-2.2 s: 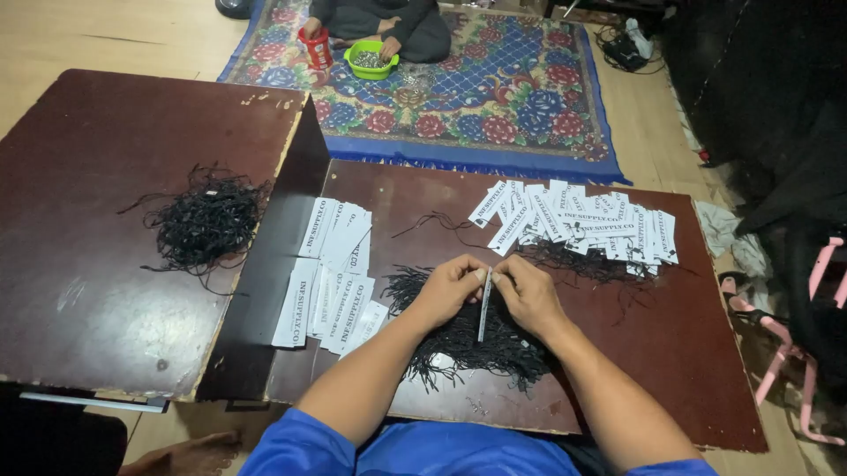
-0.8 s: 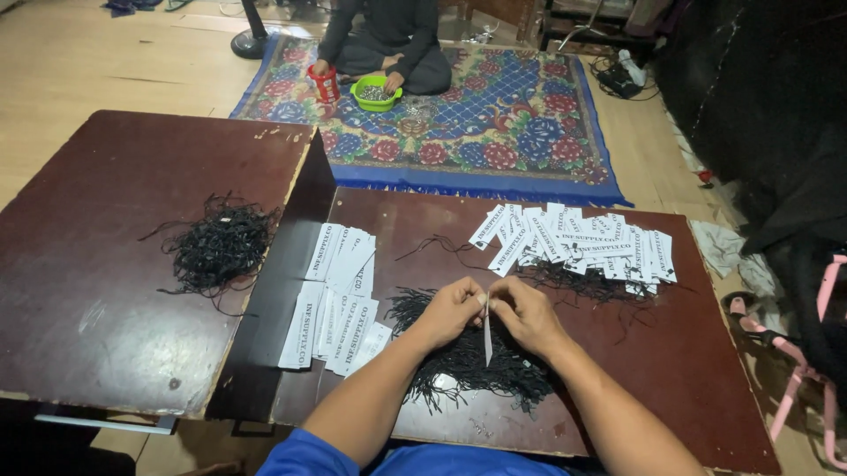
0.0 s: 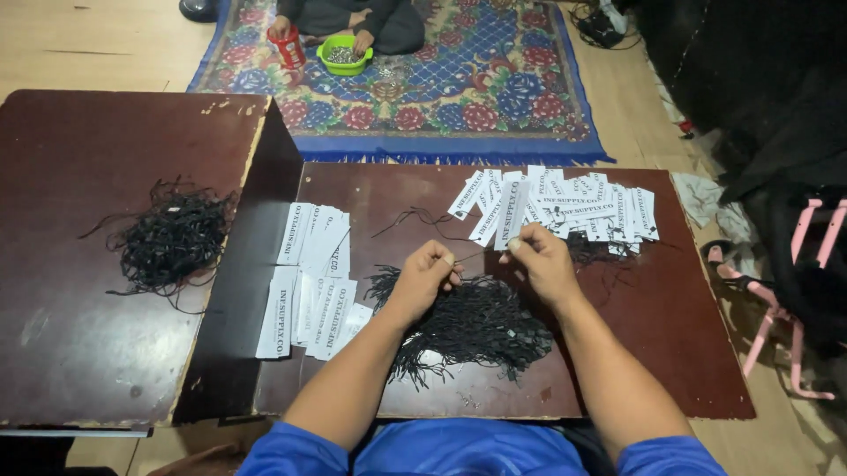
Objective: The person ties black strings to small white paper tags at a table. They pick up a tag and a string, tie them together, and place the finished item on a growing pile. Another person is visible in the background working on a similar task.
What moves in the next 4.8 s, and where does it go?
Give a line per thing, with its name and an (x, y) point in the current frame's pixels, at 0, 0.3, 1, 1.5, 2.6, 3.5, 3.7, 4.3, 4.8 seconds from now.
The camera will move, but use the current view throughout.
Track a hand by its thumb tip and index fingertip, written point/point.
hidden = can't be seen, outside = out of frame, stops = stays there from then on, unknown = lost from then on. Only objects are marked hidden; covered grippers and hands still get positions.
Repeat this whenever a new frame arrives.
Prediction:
white paper tag: (511, 216) (539, 195) (576, 185) (663, 173) hidden hidden hidden hidden hidden
black string: (472, 255) (480, 251) (506, 246) (608, 242) hidden hidden hidden hidden hidden
left hand: (451, 258)/(454, 263) (449, 256)/(451, 262) (438, 247)/(444, 251) (446, 259)/(446, 259) (445, 257)/(452, 253) (470, 280)/(466, 273) (476, 290)/(473, 270) (481, 280)/(475, 242) (465, 263)/(468, 262)
right hand: (513, 243)/(513, 245) (524, 232)/(532, 231) (574, 218)/(580, 217) (659, 213)/(671, 200) (527, 270)/(524, 262) (507, 284)/(512, 276) (512, 283)/(518, 275) (505, 267)/(500, 263) (528, 250)/(520, 246)

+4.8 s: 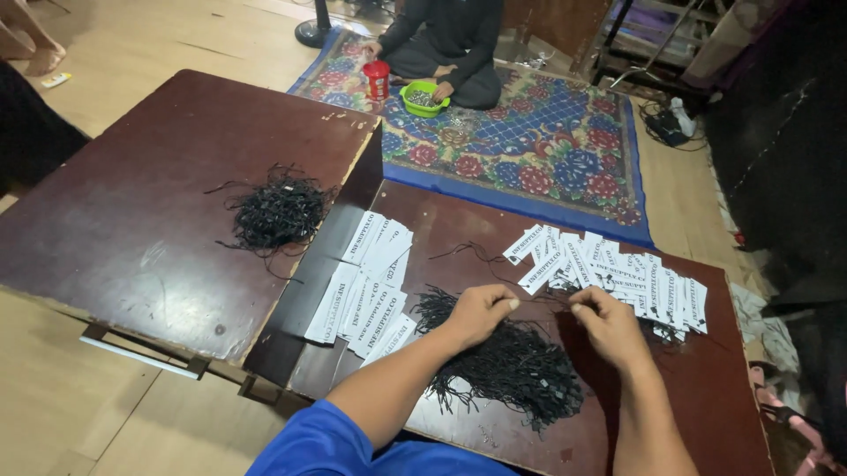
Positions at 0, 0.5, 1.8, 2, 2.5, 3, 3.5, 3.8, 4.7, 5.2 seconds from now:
white paper tag: hidden hidden hidden hidden hidden (398, 230) (407, 233) (417, 226) (513, 297) (500, 302)
black string: (544, 300) (545, 291) (516, 310) (516, 318) (517, 320) (514, 318) stops
left hand: (513, 303)/(516, 304) (493, 282)/(497, 285) (510, 300)/(515, 279) (433, 250)/(425, 227) (390, 246)/(384, 239) (390, 239)/(387, 238) (416, 244)/(401, 226) (418, 234)/(424, 234) (513, 308)/(520, 277) (504, 285)/(504, 272)
right hand: (577, 306)/(569, 301) (606, 312)/(598, 304) (520, 314)/(519, 316) (525, 310)/(525, 314) (524, 312)/(523, 315) (522, 311)/(523, 313) (522, 312)/(522, 314) (522, 312)/(522, 314) (528, 304)/(528, 303) (515, 312)/(514, 310)

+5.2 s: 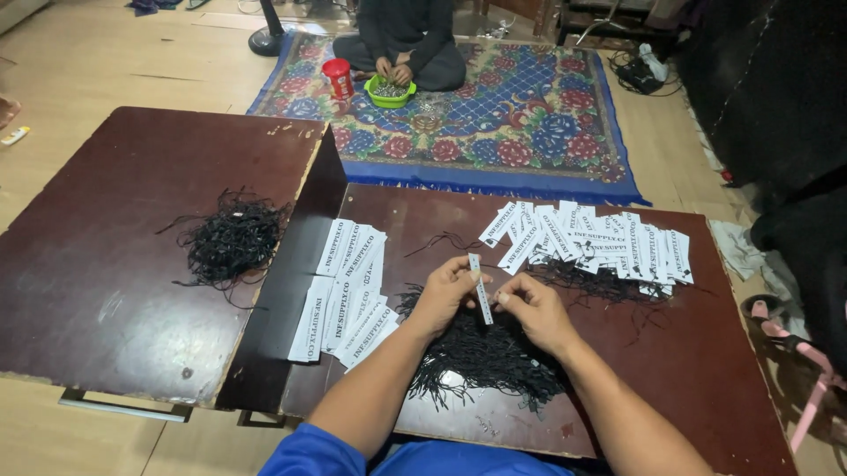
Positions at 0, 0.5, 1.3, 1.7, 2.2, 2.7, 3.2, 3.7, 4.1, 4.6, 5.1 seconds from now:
white paper tag: (480, 290) (466, 276) (492, 314) stops
left hand: (481, 273)/(480, 259) (465, 261)/(455, 235) (498, 298)/(502, 284) stops

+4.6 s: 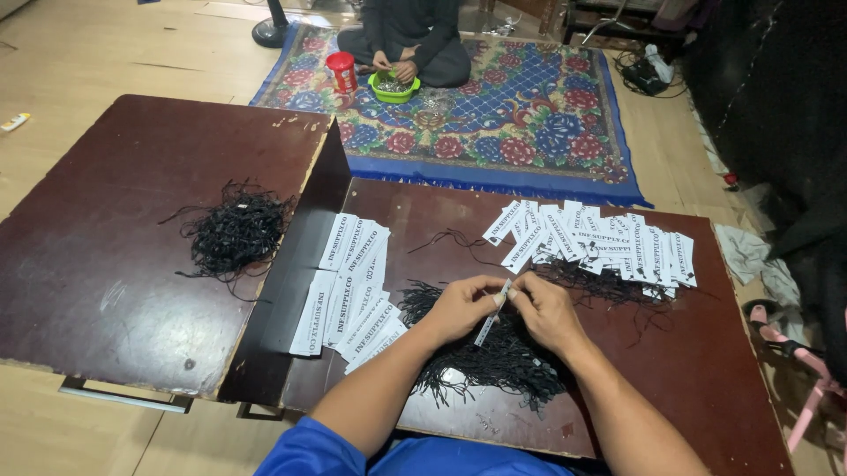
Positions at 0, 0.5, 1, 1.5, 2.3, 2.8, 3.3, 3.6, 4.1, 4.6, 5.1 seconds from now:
white paper tag: (492, 313) (492, 313) (493, 313) (495, 317) (488, 328) (494, 331) stops
left hand: (499, 299)/(506, 283) (498, 296)/(506, 281) (498, 297)/(505, 282) (500, 296)/(508, 286) (497, 294)/(496, 296) stops

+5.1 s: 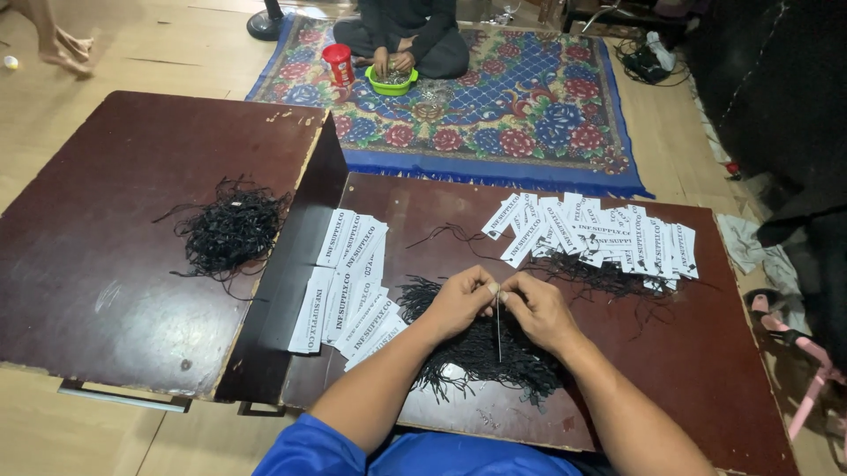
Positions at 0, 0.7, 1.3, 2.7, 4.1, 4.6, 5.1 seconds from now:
white paper tag: (499, 327) (498, 328) (498, 327) (490, 326) (491, 326) (490, 322) (477, 314)
left hand: (495, 286)/(496, 292) (494, 288)/(496, 291) (495, 289)/(495, 292) (495, 293)/(496, 291) (493, 289)/(492, 293) (489, 284)/(489, 288) (472, 267)/(468, 269)

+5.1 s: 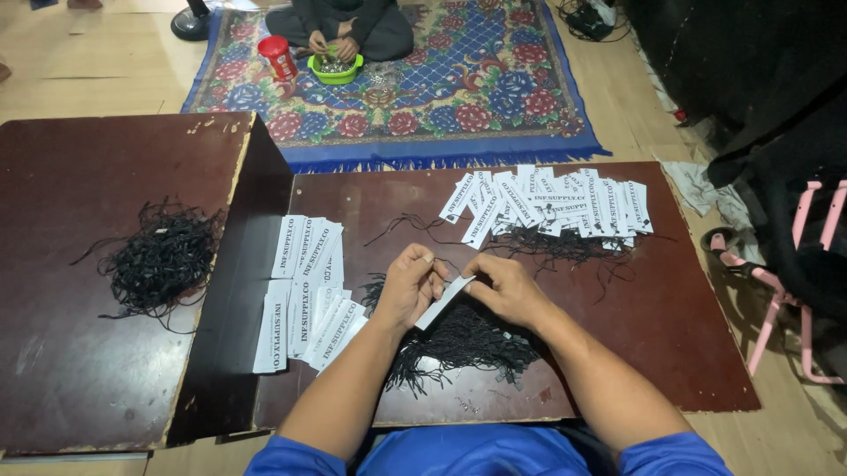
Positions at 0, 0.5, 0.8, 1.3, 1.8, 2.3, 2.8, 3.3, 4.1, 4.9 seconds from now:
white paper tag: (443, 303) (441, 294) (440, 295) (454, 276) (457, 247) (454, 245) (453, 246) (471, 226) (575, 183) (577, 202)
black string: (447, 264) (445, 274) (445, 273) (458, 281) (457, 278) (454, 274) (465, 281) (470, 275) (530, 259) hidden
left hand: (432, 256)/(429, 258) (418, 250)/(417, 253) (422, 249)/(420, 252) (462, 287)/(461, 280) (432, 254)/(432, 259) (423, 249)/(421, 255) (456, 278)/(451, 278) stops
right hand: (467, 287)/(467, 279) (468, 287)/(469, 280) (468, 287)/(469, 281) (474, 277)/(473, 276) (481, 261)/(481, 263) (477, 263)/(479, 266) (476, 264)/(477, 267) (492, 250)/(489, 253) (580, 215)/(593, 202) (532, 238)/(529, 236)

